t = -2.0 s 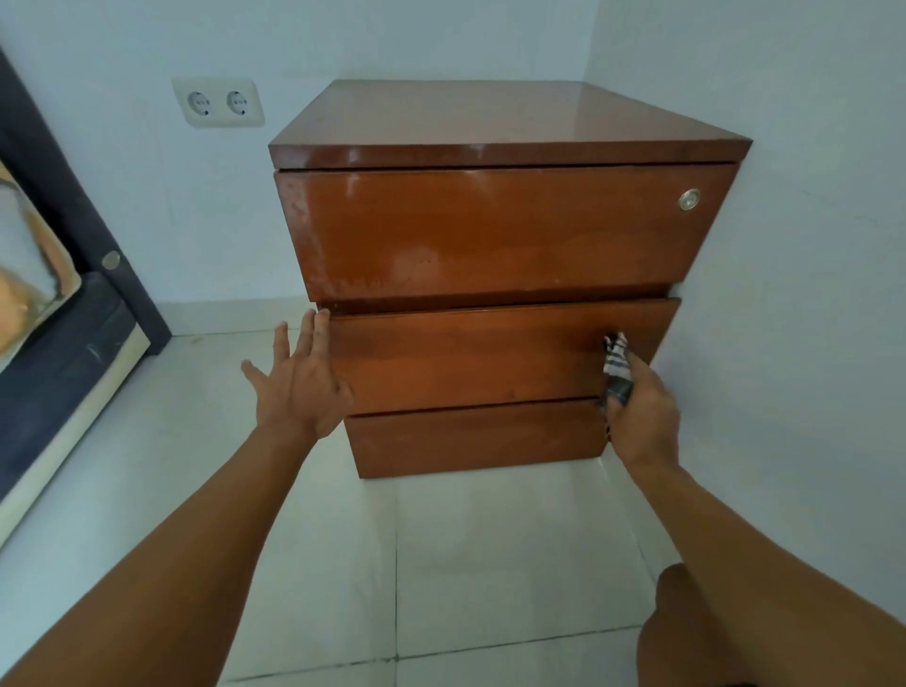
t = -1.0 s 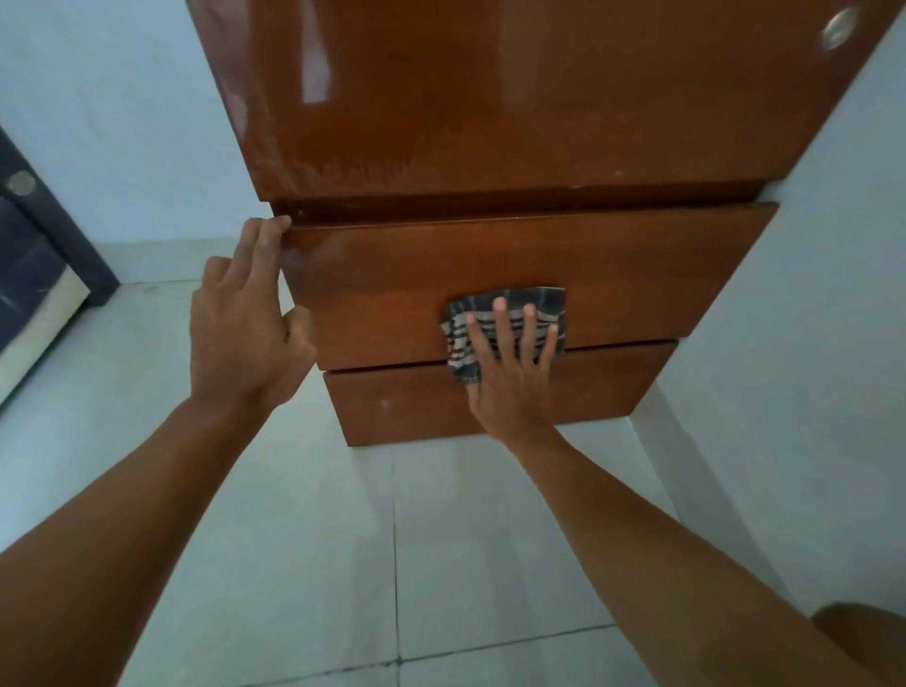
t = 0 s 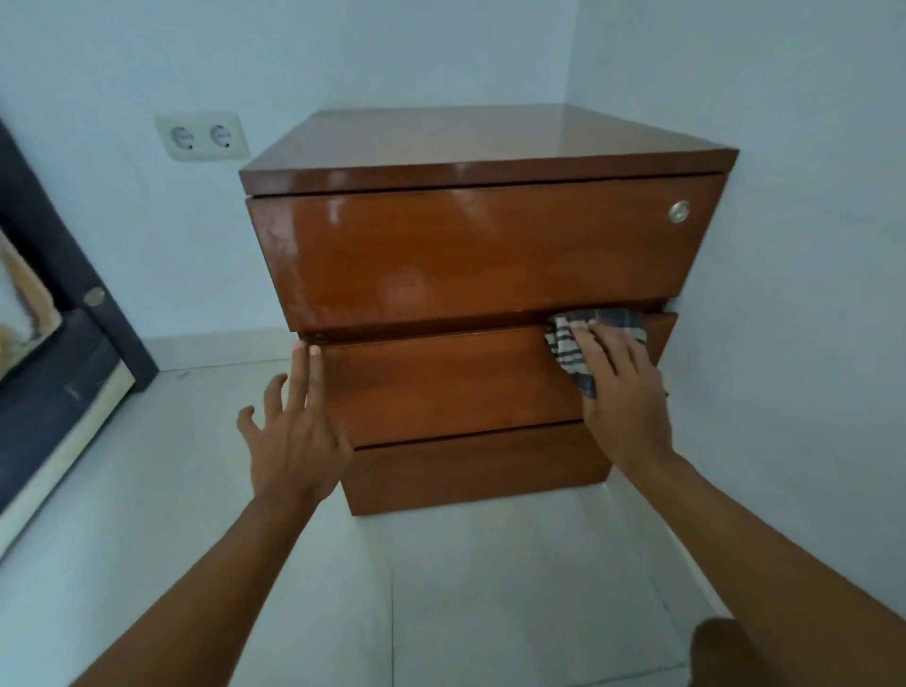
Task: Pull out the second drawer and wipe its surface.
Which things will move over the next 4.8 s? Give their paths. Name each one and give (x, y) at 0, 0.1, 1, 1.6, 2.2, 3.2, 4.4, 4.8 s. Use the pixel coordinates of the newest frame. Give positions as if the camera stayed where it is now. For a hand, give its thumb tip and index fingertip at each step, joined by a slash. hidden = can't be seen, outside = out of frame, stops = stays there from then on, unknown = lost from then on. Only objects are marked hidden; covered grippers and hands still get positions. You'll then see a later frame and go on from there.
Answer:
black and white checked rag: (595, 344) (580, 342) (510, 462) (494, 457) (496, 465) (419, 459) (529, 493) (517, 498)
left hand: (338, 421)/(311, 355) (347, 418)/(314, 354) (351, 495)/(327, 449) (376, 481)/(347, 442) (378, 485)/(346, 456) (332, 511)/(332, 455) (367, 533)/(342, 468) (370, 527)/(342, 464)
right hand: (587, 380)/(585, 327) (577, 388)/(565, 328) (522, 485)/(508, 439) (502, 471)/(499, 424) (503, 475)/(499, 449) (413, 484)/(399, 438) (522, 495)/(541, 446) (514, 513)/(539, 447)

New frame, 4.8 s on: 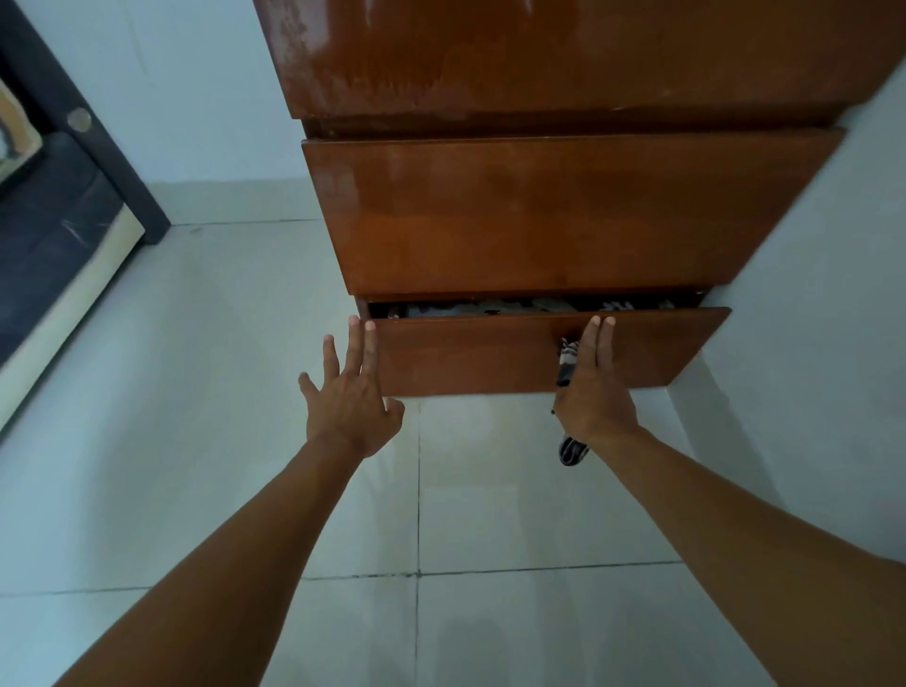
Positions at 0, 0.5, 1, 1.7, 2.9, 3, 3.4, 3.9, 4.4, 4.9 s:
black and white checked rag: (568, 377) (571, 363) (452, 338) (542, 350) (436, 372) (455, 371) (564, 370) (642, 372) (549, 310) (679, 313)
left hand: (398, 394)/(367, 323) (405, 374)/(368, 305) (362, 376)/(363, 305) (369, 369)/(366, 306) (383, 347)/(362, 304) (383, 347)/(361, 304) (393, 351)/(363, 305) (395, 347)/(360, 305) (393, 354)/(360, 305) (397, 354)/(361, 305)
right hand: (563, 393)/(603, 321) (573, 379)/(595, 301) (461, 364)/(447, 320) (515, 383)/(516, 337) (451, 397)/(418, 364) (474, 394)/(439, 364) (579, 394)/(546, 362) (636, 385)/(649, 364) (511, 346)/(545, 299) (649, 357)/(669, 302)

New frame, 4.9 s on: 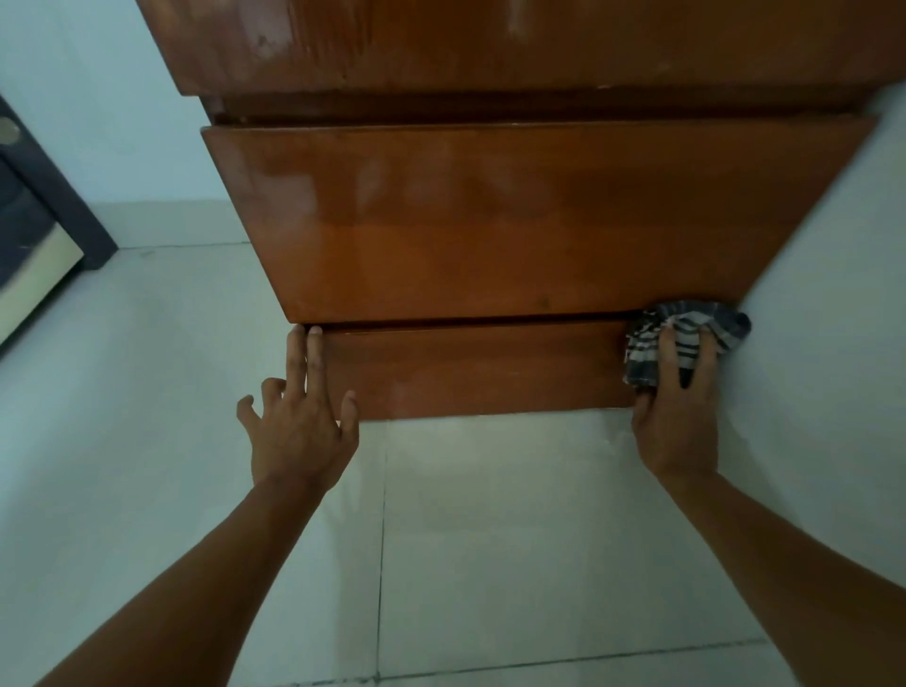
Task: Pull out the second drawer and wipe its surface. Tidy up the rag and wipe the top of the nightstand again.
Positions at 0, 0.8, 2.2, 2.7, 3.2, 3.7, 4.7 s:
black and white checked rag: (682, 340) (527, 385) (453, 282) (274, 303) (333, 251) (324, 214) (474, 234)
left hand: (353, 394)/(309, 337) (434, 385)/(428, 345) (300, 94)/(314, 113) outside/(295, 79) (260, 117)/(269, 171) outside/(287, 83) outside/(389, 76)
right hand: (650, 392)/(671, 328) (523, 301)/(509, 356) (487, 153)/(459, 263) (222, 216)/(288, 172) (451, 103)/(479, 108) outside (477, 229)/(453, 237)

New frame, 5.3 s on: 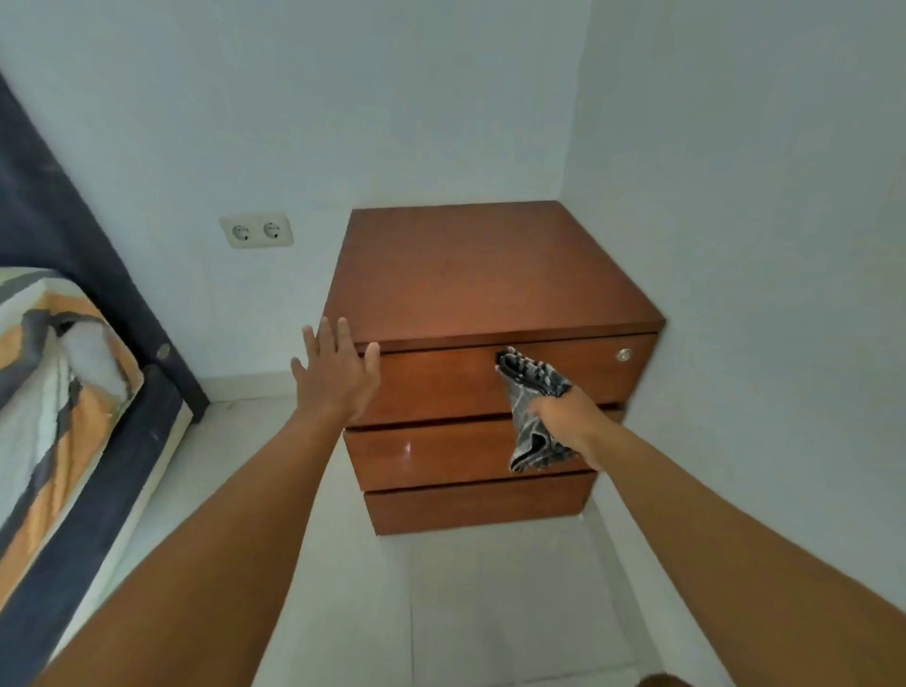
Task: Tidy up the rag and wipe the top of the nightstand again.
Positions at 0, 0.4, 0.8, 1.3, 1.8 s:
black and white checked rag: (534, 408) (565, 304) (608, 248) (593, 286) (592, 273)
left hand: (371, 343)/(339, 320) (370, 351)/(332, 326) (384, 328)/(348, 307) (390, 345)/(351, 321) (390, 344)/(352, 319)
right hand: (528, 406)/(525, 396) (597, 313)/(565, 299) (610, 254)/(594, 232) (579, 303)/(585, 285) (532, 287)/(581, 277)

